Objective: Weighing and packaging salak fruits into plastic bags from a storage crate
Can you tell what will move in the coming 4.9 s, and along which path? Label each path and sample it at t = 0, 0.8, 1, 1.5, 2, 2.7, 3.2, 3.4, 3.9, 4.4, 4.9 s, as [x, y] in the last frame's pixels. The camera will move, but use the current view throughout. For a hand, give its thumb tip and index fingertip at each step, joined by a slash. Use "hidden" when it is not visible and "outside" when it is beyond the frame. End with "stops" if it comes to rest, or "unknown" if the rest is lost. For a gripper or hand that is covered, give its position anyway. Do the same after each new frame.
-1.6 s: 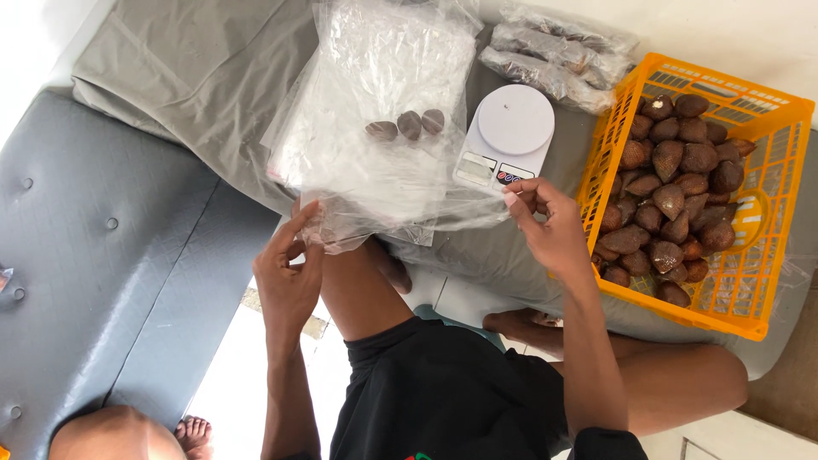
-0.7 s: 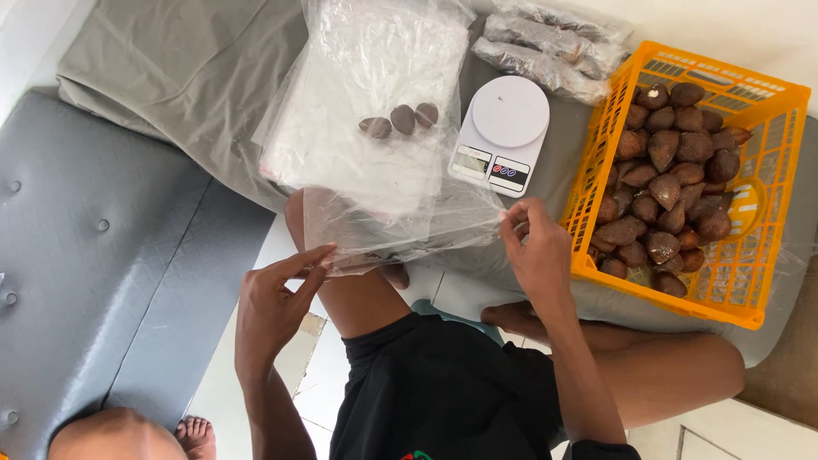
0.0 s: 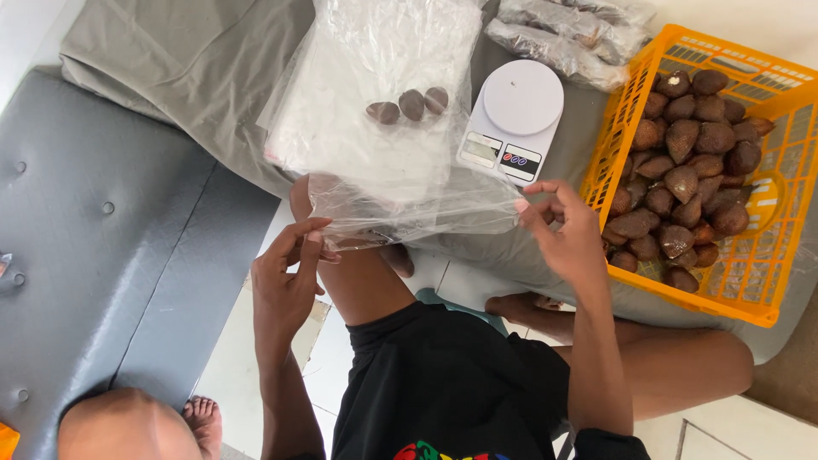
left hand: [313, 236]/[329, 221] [329, 234]/[329, 214] [321, 234]/[323, 216] [338, 248]/[345, 226] [342, 247]/[350, 227] [350, 246]/[364, 230] [347, 241]/[365, 227] [349, 246]/[364, 228] [343, 245]/[360, 233] [339, 241]/[370, 231] [334, 240]/[371, 227]
right hand: [518, 204]/[525, 192] [514, 231]/[526, 186] [512, 232]/[526, 185] [521, 235]/[534, 191] [556, 222]/[562, 197] [383, 259]/[387, 258] [380, 272]/[386, 264] [380, 264]/[388, 263] [387, 262]/[388, 269] [378, 264]/[388, 259] [374, 255]/[383, 257]

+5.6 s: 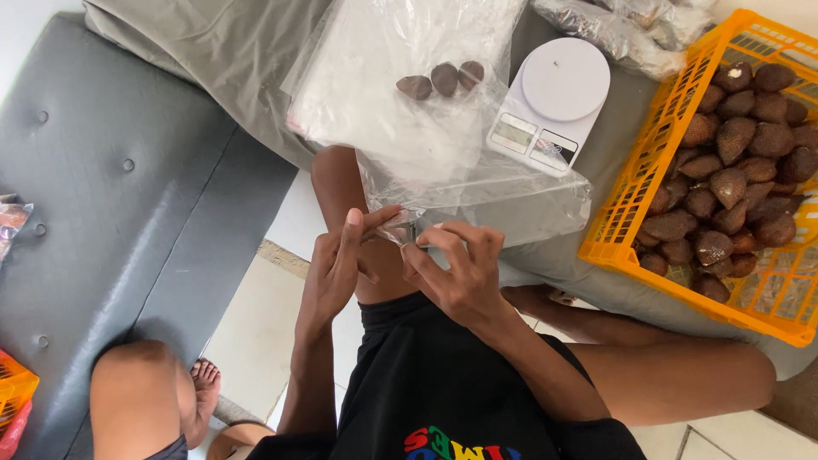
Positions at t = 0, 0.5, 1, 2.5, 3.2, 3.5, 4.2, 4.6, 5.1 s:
left hand: [351, 213]/[392, 207] [355, 218]/[393, 214] [337, 213]/[381, 210] [290, 206]/[311, 192] [514, 206]/[522, 202] [530, 226]/[531, 224] [538, 240]/[532, 241] [537, 240]/[536, 247] [535, 242]/[543, 246]
right hand: [404, 250]/[407, 253] [412, 249]/[408, 263] [538, 224]/[529, 217] [559, 231]/[576, 216] [561, 228]/[579, 219] [550, 231]/[568, 227] [543, 233]/[558, 234] [535, 242]/[544, 237] [540, 235]/[543, 232]

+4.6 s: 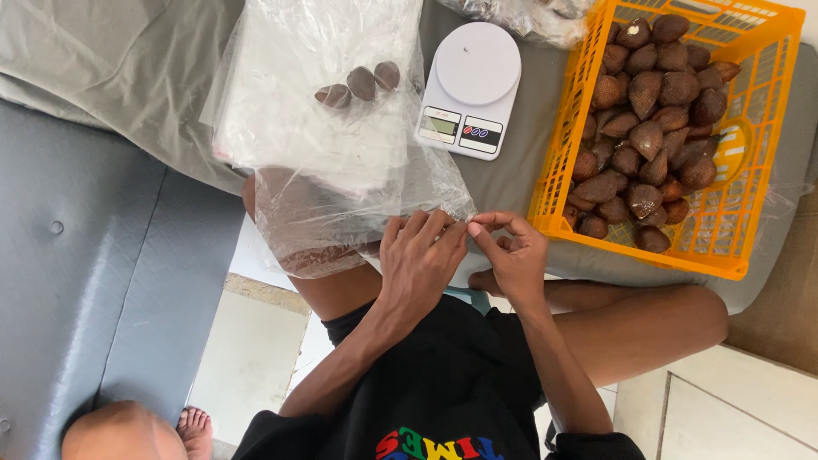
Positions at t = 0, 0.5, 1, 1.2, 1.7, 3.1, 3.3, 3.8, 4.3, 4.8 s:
left hand: [461, 225]/[462, 232] [460, 228]/[468, 230] [459, 231]/[468, 228] [460, 231]/[465, 230] [455, 231]/[462, 239] [463, 226]/[463, 214] [463, 225]/[461, 210] [464, 224]/[459, 207] [452, 208]/[459, 206] [444, 207]/[452, 206]
right hand: [468, 227]/[477, 220] [469, 219]/[473, 216] [477, 223]/[480, 218] [473, 221]/[478, 216] [469, 223]/[473, 223] [470, 224]/[478, 215] [470, 222]/[483, 212] [470, 220]/[476, 215] [475, 219]/[477, 219] [486, 224]/[486, 225]

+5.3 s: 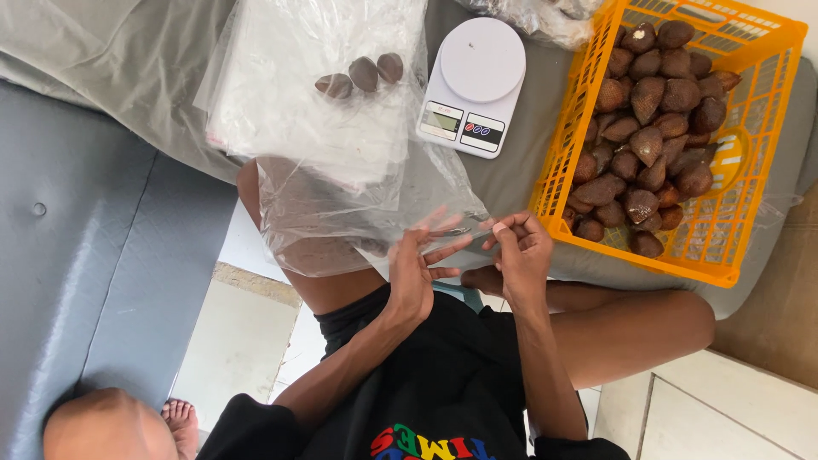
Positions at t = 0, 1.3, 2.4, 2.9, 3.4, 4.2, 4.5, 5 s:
clear plastic bag with three salak fruits: [353, 124] [349, 123] [340, 36] [444, 42] [476, 66] [426, 60] [362, 38] outside
left hand: [428, 224]/[443, 224] [267, 279]/[289, 232] [224, 138]/[113, 88] [342, 155]/[327, 150] [455, 194]/[457, 149] [373, 154]/[393, 144] [320, 132]/[335, 125] [288, 104]/[299, 100]
right hand: [497, 226]/[500, 226] [522, 163]/[500, 140] outside outside outside [610, 24]/[614, 14] outside/[496, 10] [423, 15]/[423, 14]

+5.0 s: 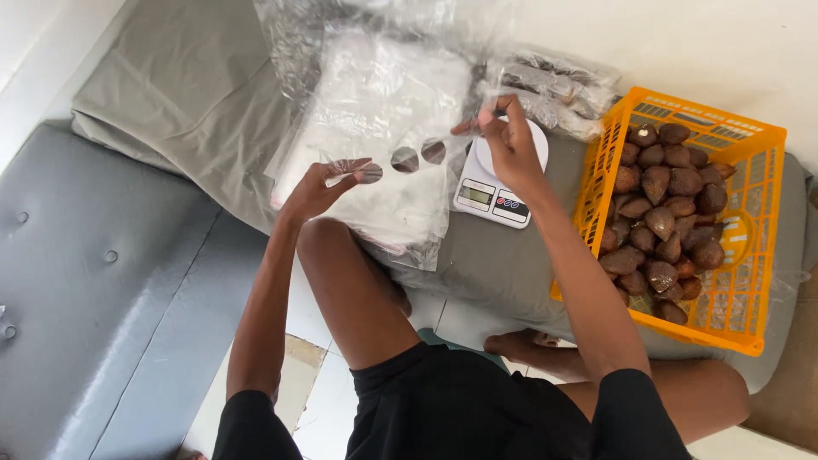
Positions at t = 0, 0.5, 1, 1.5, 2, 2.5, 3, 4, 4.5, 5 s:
clear plastic bag with three salak fruits: [394, 100] [393, 107] [376, 93] [385, 114] [378, 75] [381, 106] [379, 106] [384, 126] [389, 124] [394, 125]
left hand: [363, 176]/[370, 173] [363, 187]/[364, 177] [351, 164]/[359, 172] [342, 168]/[357, 184] [343, 154]/[348, 144] [339, 178]/[349, 189] [335, 156]/[345, 188] [364, 193]/[367, 175] [370, 190]/[368, 170] [358, 164]/[355, 135]
right hand: [486, 117]/[484, 116] [444, 178]/[444, 152] [440, 148]/[433, 150] [471, 156]/[460, 168] [426, 140]/[439, 146] [432, 162]/[423, 163] [436, 144]/[452, 166] [427, 179]/[418, 156] [432, 181]/[424, 158] [433, 161]/[425, 124]

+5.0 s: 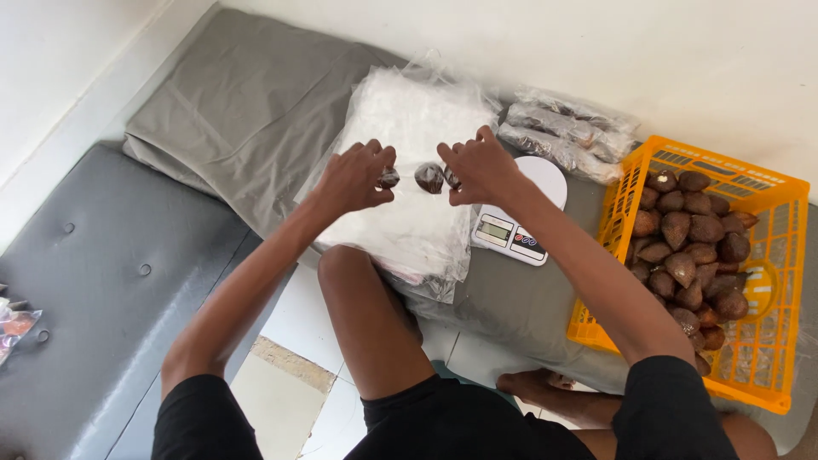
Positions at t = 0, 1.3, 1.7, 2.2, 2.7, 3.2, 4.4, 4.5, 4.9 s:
clear plastic bag with three salak fruits: [422, 160] [420, 220] stops
left hand: [385, 195]/[385, 168] [369, 187]/[382, 161] [368, 190]/[374, 173] [359, 201]/[357, 180] [358, 181]/[356, 174] [358, 187]/[353, 171] [349, 186]/[357, 186] [353, 194]/[357, 186] [358, 207]/[359, 191]
right hand: [457, 195]/[451, 161] [465, 193]/[454, 178] [447, 197]/[448, 174] [452, 214]/[455, 172] [464, 181]/[459, 174] [464, 175]/[455, 170] [455, 198]/[455, 175] [457, 199]/[452, 170] [462, 208]/[462, 194]

